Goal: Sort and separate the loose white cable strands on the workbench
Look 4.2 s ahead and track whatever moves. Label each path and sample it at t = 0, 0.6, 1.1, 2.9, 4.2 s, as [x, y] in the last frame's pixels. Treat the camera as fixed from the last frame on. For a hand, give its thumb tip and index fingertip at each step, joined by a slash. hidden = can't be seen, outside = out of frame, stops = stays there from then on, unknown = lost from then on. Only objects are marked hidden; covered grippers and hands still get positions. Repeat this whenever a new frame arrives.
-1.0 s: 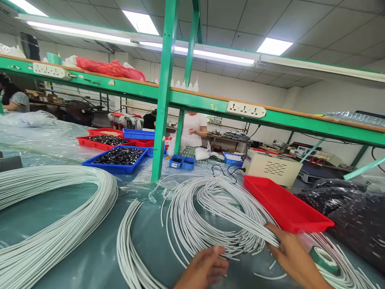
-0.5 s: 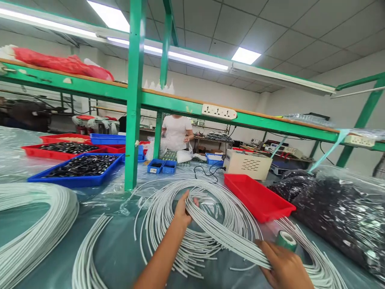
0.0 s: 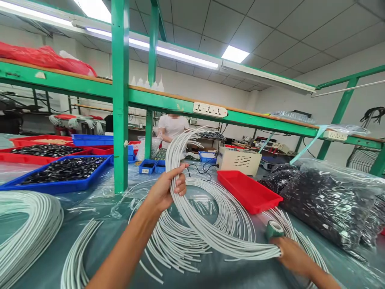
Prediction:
bundle of white cable strands: [196, 221] [175, 234] [149, 244] [62, 277] outside
left hand: [185, 168]/[188, 166] [184, 196]/[181, 209] [169, 267]/[168, 265] [77, 281]/[87, 270] [69, 288]/[74, 285]
right hand: [277, 246]/[274, 253] [257, 242]/[242, 229] [139, 188]/[147, 202] [98, 264]/[100, 265] [120, 225]/[118, 242]

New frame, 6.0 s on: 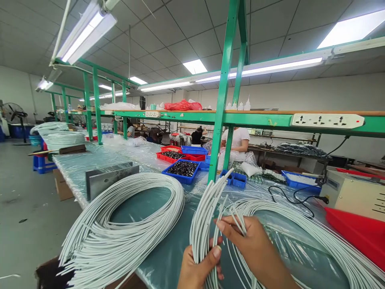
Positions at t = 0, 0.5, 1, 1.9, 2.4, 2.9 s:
bundle of white cable strands: [202, 233] [201, 230] [202, 226] [201, 229] [209, 226] [207, 224]
left hand: [221, 246]/[219, 242] [219, 242]/[217, 249] [211, 233]/[213, 243] [215, 236]/[210, 235] [220, 235]/[217, 238] [218, 234]/[217, 237]
right hand: [219, 220]/[218, 234] [234, 204]/[228, 209] [245, 199]/[254, 221] [258, 200]/[252, 211] [230, 205]/[229, 214] [241, 199]/[234, 209]

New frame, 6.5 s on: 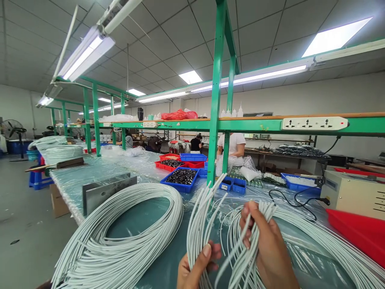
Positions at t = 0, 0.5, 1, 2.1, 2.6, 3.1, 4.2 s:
right hand: [249, 201]/[244, 214] [236, 199]/[230, 205] [232, 206]/[231, 216] [222, 207]/[223, 213] [256, 195]/[255, 218] [262, 192]/[257, 209] [250, 190]/[249, 205]

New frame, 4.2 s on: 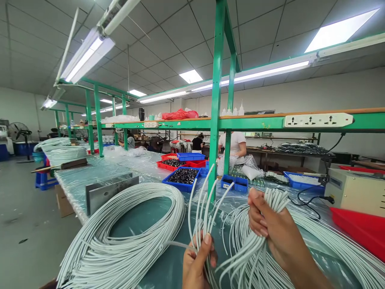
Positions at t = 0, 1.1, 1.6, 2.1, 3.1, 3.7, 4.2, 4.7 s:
bundle of white cable strands: [253, 253] [255, 255] [253, 253] [247, 254] [243, 254] [243, 254] [244, 254] [242, 257]
left hand: [211, 235]/[210, 250] [222, 228]/[223, 242] [217, 235]/[216, 247] [219, 242]/[215, 251] [216, 241]/[215, 244] [216, 238]/[216, 249] [214, 231]/[218, 240] [218, 230]/[223, 239]
right hand: [252, 189]/[250, 205] [228, 215]/[234, 211] [257, 196]/[257, 213] [242, 196]/[238, 206] [244, 198]/[237, 208] [241, 194]/[232, 198] [236, 194]/[238, 211] [234, 203]/[227, 208]

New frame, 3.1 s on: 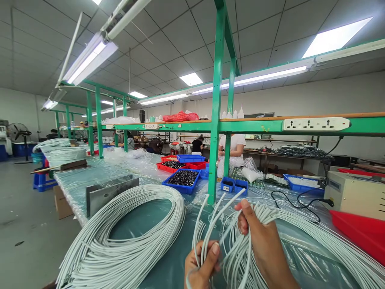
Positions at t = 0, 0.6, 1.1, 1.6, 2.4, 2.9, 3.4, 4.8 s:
bundle of white cable strands: [244, 255] [244, 255] [245, 255] [243, 259] [247, 252] [244, 257] [250, 247] [279, 230]
left hand: [217, 243]/[216, 246] [217, 239]/[217, 251] [216, 233]/[219, 242] [219, 231]/[224, 241] [214, 239]/[217, 250] [212, 222]/[213, 248] [215, 238]/[223, 237] [321, 198]/[315, 206]
right hand: [245, 200]/[238, 210] [242, 196]/[233, 200] [237, 196]/[239, 213] [235, 204]/[228, 210] [253, 192]/[249, 207] [236, 207]/[237, 213] [252, 195]/[255, 216] [288, 123]/[262, 133]

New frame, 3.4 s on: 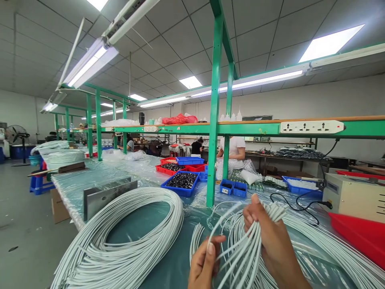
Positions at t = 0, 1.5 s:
bundle of white cable strands: [247, 250] [274, 232]
left hand: [212, 242]/[221, 241] [314, 201]/[308, 209]
right hand: [248, 198]/[252, 219] [280, 128]/[257, 137]

